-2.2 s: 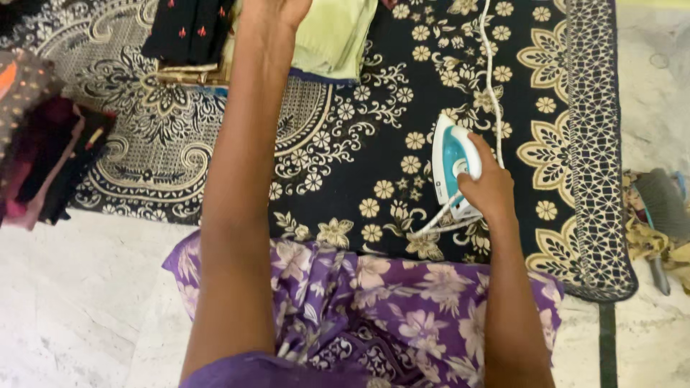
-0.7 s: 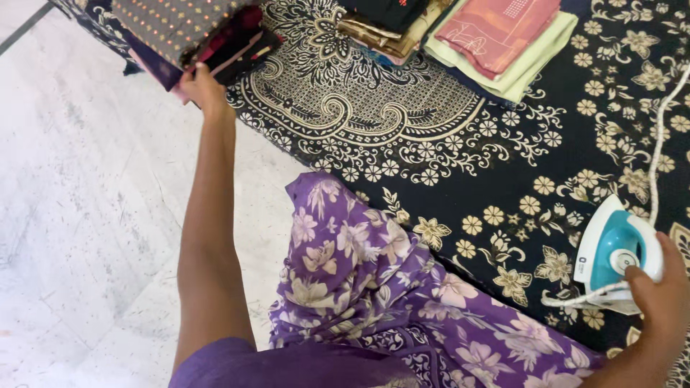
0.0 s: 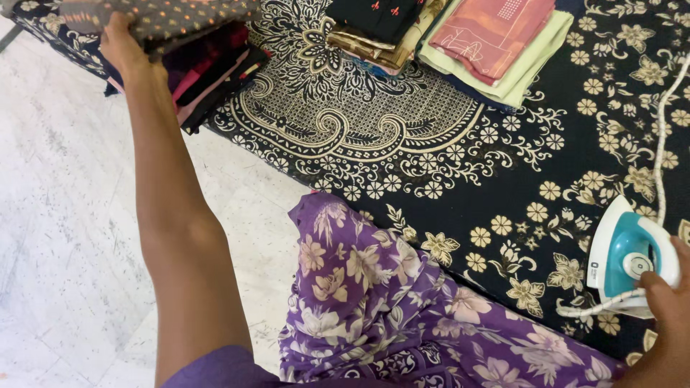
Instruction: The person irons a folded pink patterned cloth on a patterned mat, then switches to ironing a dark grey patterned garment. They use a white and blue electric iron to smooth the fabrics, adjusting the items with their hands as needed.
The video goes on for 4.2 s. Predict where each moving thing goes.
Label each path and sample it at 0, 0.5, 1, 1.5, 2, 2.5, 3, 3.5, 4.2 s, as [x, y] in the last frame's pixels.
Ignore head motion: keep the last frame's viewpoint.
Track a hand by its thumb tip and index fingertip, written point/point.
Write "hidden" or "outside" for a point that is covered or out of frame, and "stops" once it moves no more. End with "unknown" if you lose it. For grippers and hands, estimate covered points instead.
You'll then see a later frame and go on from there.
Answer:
white and blue electric iron: [631, 259] [645, 271] [641, 282] [665, 280] stops
grey dotted garment with orange trim: [167, 19] [406, 39] [508, 200] [506, 195] [520, 197] [456, 169] [458, 176] [456, 173] [456, 169]
left hand: [126, 16]/[124, 13] outside [456, 201]/[442, 172] [547, 207]/[545, 170] [525, 131]/[531, 131] [346, 83]/[358, 73] [385, 125]/[379, 104] [404, 162]/[407, 130] [417, 174]/[421, 147]
right hand: [644, 279]/[674, 249] [661, 289]/outside [664, 302]/outside [546, 265]/[582, 250] [563, 264]/[565, 246] [350, 158]/[358, 141] [471, 210]/[474, 197] [413, 199]/[429, 175] [462, 179]/[472, 152]

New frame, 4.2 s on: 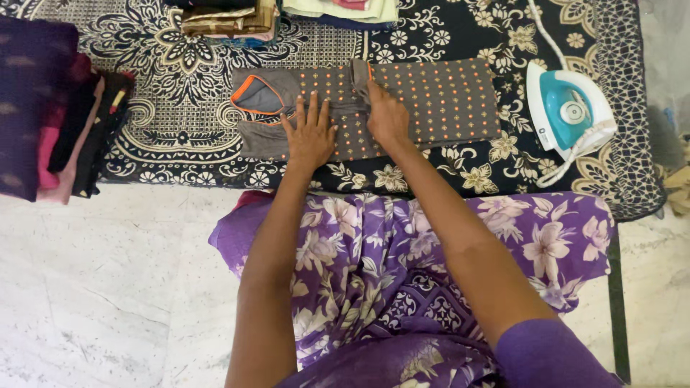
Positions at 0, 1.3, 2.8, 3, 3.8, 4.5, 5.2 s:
white and blue electric iron: [568, 110] outside outside outside [629, 119] [617, 117] [601, 109]
grey dotted garment with orange trim: [367, 106] [410, 110] [441, 105] stops
white iron power cord: [544, 34] [544, 34] hidden [574, 99] [484, 59] stops
left hand: [334, 128]/[325, 100] [479, 59]/[485, 46] unknown
right hand: [376, 112]/[373, 83] outside outside outside [638, 133]/[668, 103] [632, 131]/[648, 92] [610, 120]/[630, 83]

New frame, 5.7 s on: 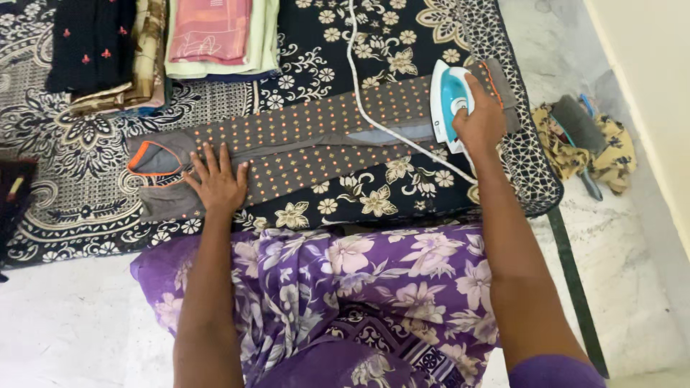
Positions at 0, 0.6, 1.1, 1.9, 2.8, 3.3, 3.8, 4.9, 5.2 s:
white and blue electric iron: [453, 103] [351, 140] [290, 165] [291, 160] [228, 164] [234, 168] [247, 147] [169, 165] [165, 165]
left hand: [244, 163]/[222, 144] [235, 159]/[212, 141] [228, 158]/[208, 135] [134, 183]/[126, 175] [196, 161]/[173, 144] [199, 168]/[184, 145] [182, 158]/[176, 151] [151, 163]/[131, 146] [145, 171]/[137, 153]
right hand: [465, 109]/[467, 73] [388, 145]/[356, 122] [311, 167]/[289, 139] [318, 155]/[290, 134] [247, 168]/[221, 137] [261, 190]/[245, 180] [274, 163]/[258, 152] [185, 184]/[167, 132] [180, 187]/[164, 135]

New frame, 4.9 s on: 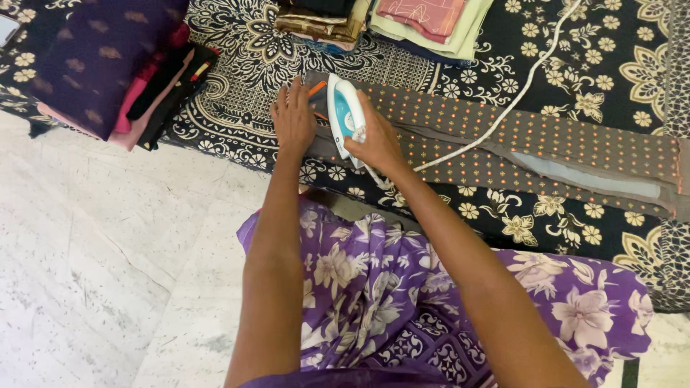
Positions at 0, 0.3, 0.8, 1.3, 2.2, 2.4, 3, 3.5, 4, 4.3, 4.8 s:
white and blue electric iron: [346, 119] [340, 116] [329, 110] [329, 108] [321, 103] [330, 104] [640, 178] [414, 139] [394, 126] [401, 123] [427, 136]
left hand: [312, 107]/[305, 84] [300, 111]/[302, 92] [297, 110]/[308, 95] [290, 111]/[293, 101] [304, 124]/[305, 92] [300, 122]/[305, 92] [320, 115]/[315, 107] [358, 112]/[357, 94] [365, 126]/[365, 99] [371, 135]/[370, 109] [387, 137]/[384, 109]
right hand: [348, 141]/[362, 89] [340, 141]/[355, 90] [325, 134]/[345, 79] [318, 117]/[340, 73] [309, 114]/[338, 75] [324, 107]/[351, 68] [603, 209]/[665, 165] [414, 153]/[437, 115] [392, 133]/[400, 98] [396, 127]/[405, 95] [422, 143]/[435, 111]

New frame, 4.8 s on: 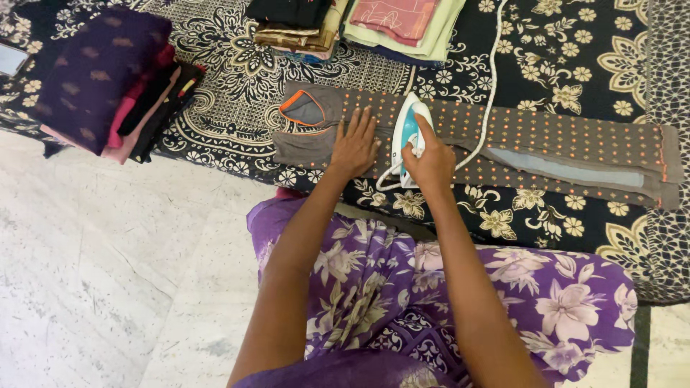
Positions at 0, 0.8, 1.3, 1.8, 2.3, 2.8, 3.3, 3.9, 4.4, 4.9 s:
white and blue electric iron: [412, 138] [417, 140] [424, 138] [455, 159] [477, 151] [519, 167] [552, 175] [602, 191] [634, 206] [625, 194]
white iron power cord: [488, 108] [488, 108] [577, 183] outside outside outside outside outside outside outside
left hand: [377, 141]/[372, 114] [440, 137]/[430, 104] [426, 140]/[426, 97] [445, 149]/[465, 121] [484, 146]/[482, 120] [528, 162]/[514, 138] [567, 171]/[547, 143] [622, 193]/[601, 166] [654, 207]/[635, 186] [631, 187]/[592, 169]
right hand: [408, 145]/[418, 113] [470, 207]/[480, 187] [474, 190]/[470, 177] [546, 241]/[555, 232] [562, 232]/[558, 223] [554, 226]/[563, 211] [551, 216]/[576, 203] [575, 196]/[612, 187] [610, 189]/[635, 185] [623, 188]/[638, 178]

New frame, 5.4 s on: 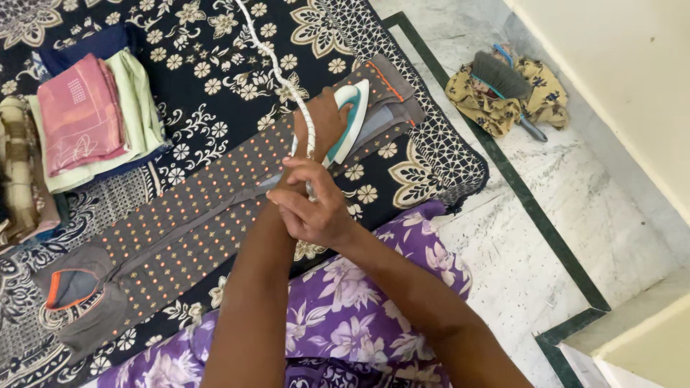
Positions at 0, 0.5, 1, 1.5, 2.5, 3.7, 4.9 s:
white and blue electric iron: [345, 121] [358, 98] [368, 103] [377, 112] [256, 192] [179, 229] [140, 268]
white iron power cord: [308, 129] [326, 113] [319, 124] [317, 116] [324, 130] [292, 174] [236, 185]
left hand: [350, 107]/[329, 104] [362, 81]/[343, 80] [372, 88]/[353, 83] [381, 97]/[367, 94] [269, 180]/[237, 158] [173, 216]/[142, 201] [135, 264]/[104, 248]
right hand: [280, 197]/[272, 193] [295, 198]/[291, 191] [292, 190]/[287, 184] [303, 175]/[298, 169] [329, 147]/[324, 144] [298, 244]/[306, 224] [248, 253]/[259, 237]

